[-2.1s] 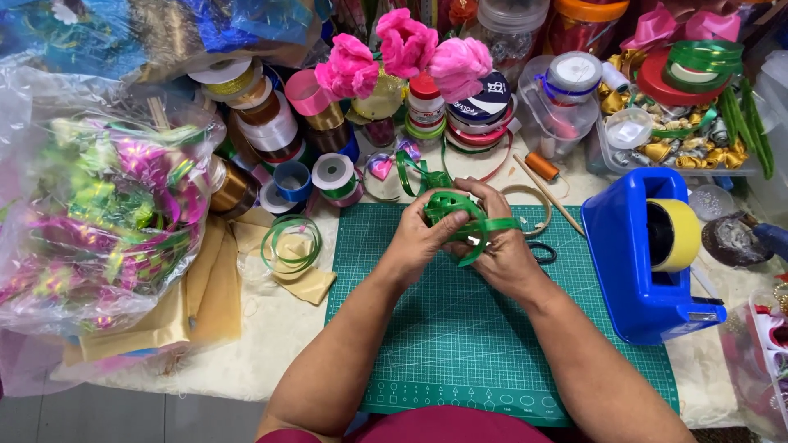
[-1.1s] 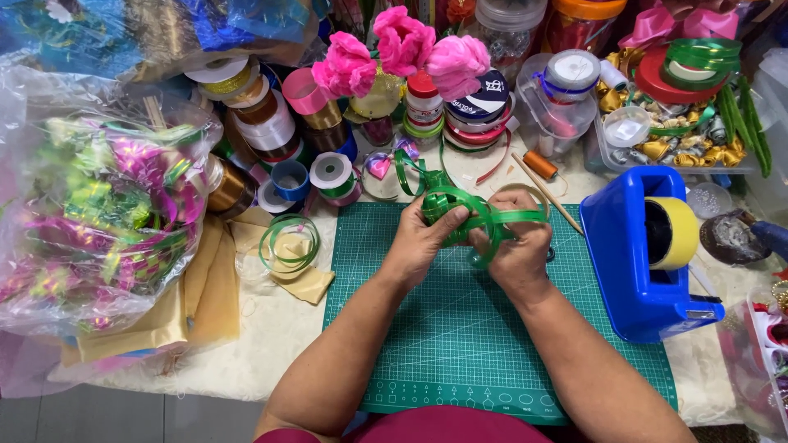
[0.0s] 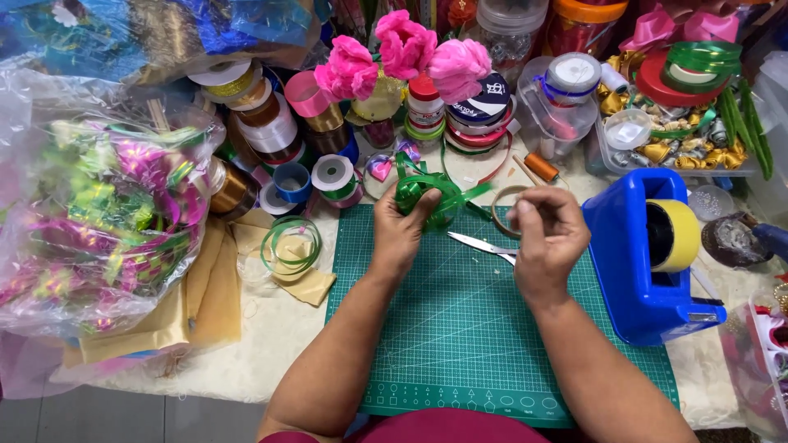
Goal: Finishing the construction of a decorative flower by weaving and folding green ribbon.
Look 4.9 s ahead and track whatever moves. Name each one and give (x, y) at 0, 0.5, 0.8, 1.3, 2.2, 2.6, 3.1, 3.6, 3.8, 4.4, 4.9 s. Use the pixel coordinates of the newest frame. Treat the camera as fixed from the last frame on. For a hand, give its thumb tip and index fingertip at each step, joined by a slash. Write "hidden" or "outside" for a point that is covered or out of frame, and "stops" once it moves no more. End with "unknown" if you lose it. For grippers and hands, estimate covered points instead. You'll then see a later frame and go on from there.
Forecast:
woven green ribbon flower: (425, 197) (446, 214) (439, 205) (446, 215) (437, 210) stops
left hand: (443, 191)/(435, 185) (468, 209)/(458, 195) (455, 201)/(447, 194) (465, 199)/(459, 202) (455, 201)/(449, 191) (455, 199)/(449, 189) (459, 203)/(452, 190) (452, 198)/(446, 189) (452, 196)/(446, 187) (455, 197)/(450, 189) (458, 200)/(451, 192)
right hand: (523, 199)/(523, 197) (504, 194)/(490, 196) (508, 193)/(506, 203) (507, 193)/(500, 190) (471, 217)/(468, 214) (464, 222)/(463, 213) (465, 216)/(468, 209) (466, 218)/(476, 204) (463, 220)/(475, 207) (463, 216)/(476, 205) (468, 215)/(481, 204)

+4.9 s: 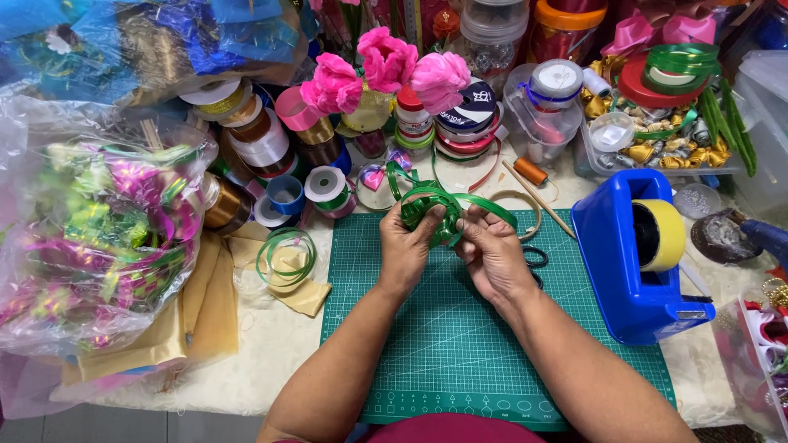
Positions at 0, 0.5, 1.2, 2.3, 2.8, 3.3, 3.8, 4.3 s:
woven green ribbon flower: (428, 217) (435, 221) (433, 218) (436, 222) (434, 221) (436, 223) (442, 229) (444, 231)
left hand: (445, 207)/(439, 199) (453, 215)/(444, 200) (449, 210)/(443, 205) (456, 215)/(446, 202) (453, 211)/(444, 201) (452, 217)/(444, 203) (454, 222)/(448, 205) (458, 229)/(450, 209)

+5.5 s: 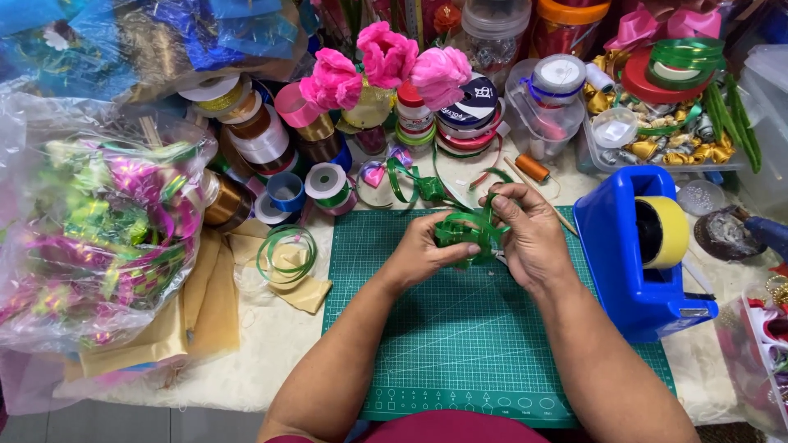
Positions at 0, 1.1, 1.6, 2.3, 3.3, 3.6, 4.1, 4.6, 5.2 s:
woven green ribbon flower: (465, 235) (434, 207) (438, 211) (435, 214) (452, 224) (432, 211) (431, 209) (437, 220) (446, 230)
left hand: (480, 252)/(479, 232) (449, 212)/(438, 196) (456, 213)/(445, 201) (456, 206)/(448, 193) (471, 224)/(466, 203) (454, 210)/(443, 191) (450, 205)/(443, 188) (444, 205)/(451, 196) (463, 219)/(463, 206)
right hand: (493, 200)/(496, 198) (452, 221)/(457, 213) (457, 215)/(458, 215) (456, 219)/(455, 218) (497, 189)/(479, 184) (466, 225)/(478, 188) (483, 217)/(491, 188) (485, 220)/(483, 196) (485, 208)/(489, 192)

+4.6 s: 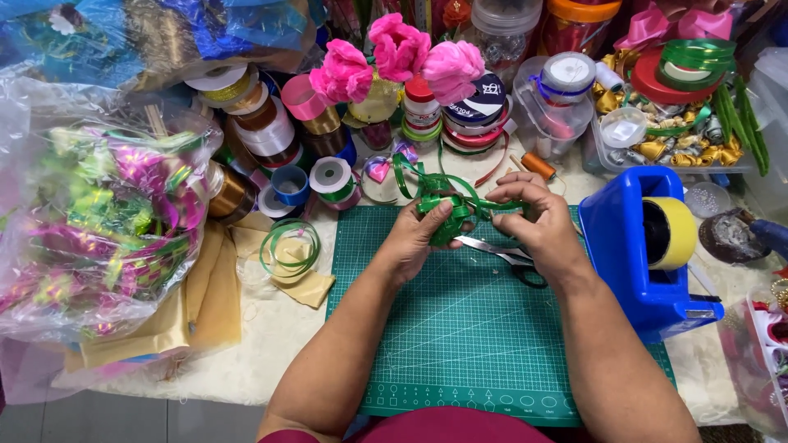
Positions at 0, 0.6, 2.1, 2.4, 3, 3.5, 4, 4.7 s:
woven green ribbon flower: (443, 217) (453, 226) (460, 219) (470, 228) (461, 223) (470, 237) (432, 210) (423, 198)
left hand: (452, 201)/(458, 193) (471, 216)/(471, 203) (432, 192)/(465, 197) (453, 198)/(485, 218) (446, 202)/(476, 204) (448, 196)/(487, 210) (407, 180)/(433, 177) (396, 176)/(415, 181)
right hand: (492, 217)/(491, 193) (492, 205)/(497, 189) (493, 212)/(511, 158) (499, 209)/(512, 163) (485, 202)/(502, 175) (492, 192)/(499, 194) (462, 229)/(465, 192) (460, 217)/(458, 211)

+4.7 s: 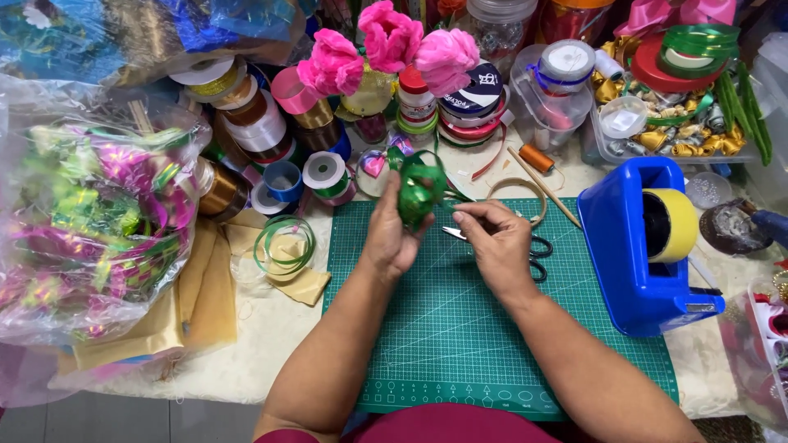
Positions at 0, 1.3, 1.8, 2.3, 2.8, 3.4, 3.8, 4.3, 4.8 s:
woven green ribbon flower: (419, 193) (454, 235) (457, 232) (463, 235) (460, 232) (438, 212) (421, 206) (425, 211) (432, 211)
left hand: (391, 171)/(410, 176) (456, 202)/(462, 210) (459, 204)/(465, 211) (463, 207)/(471, 209) (457, 204)/(464, 207) (428, 185)/(437, 186) (406, 175)/(414, 181) (408, 181)/(417, 187) (415, 182)/(423, 189)
right hand: (456, 212)/(454, 205) (463, 234)/(462, 237) (470, 220)/(478, 232) (468, 231)/(478, 233) (465, 231)/(468, 220) (469, 229)/(466, 220) (463, 218)/(471, 209) (441, 237)/(436, 234) (456, 210)/(453, 206)

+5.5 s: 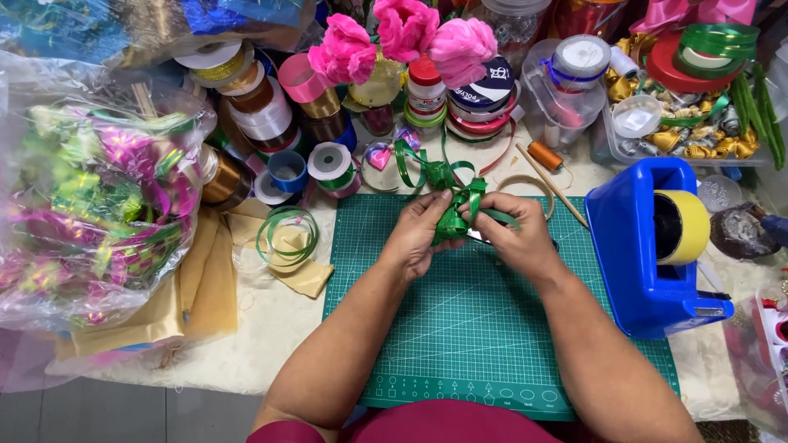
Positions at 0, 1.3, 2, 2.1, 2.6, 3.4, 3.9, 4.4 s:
woven green ribbon flower: (454, 218) (461, 226) (444, 207) (439, 203) (436, 199) (435, 197) (443, 196) (450, 200)
left hand: (450, 189)/(456, 197) (458, 195)/(463, 202) (432, 179)/(433, 181) (423, 175)/(424, 180) (415, 173)/(417, 178) (410, 174)/(428, 179) (426, 177)/(436, 177) (434, 180)/(442, 182)
right hand: (464, 208)/(463, 213) (466, 242)/(464, 242) (462, 229)/(467, 204) (459, 228)/(465, 201) (455, 227)/(464, 211) (447, 214)/(438, 208) (438, 222)/(437, 211) (443, 224)/(448, 220)

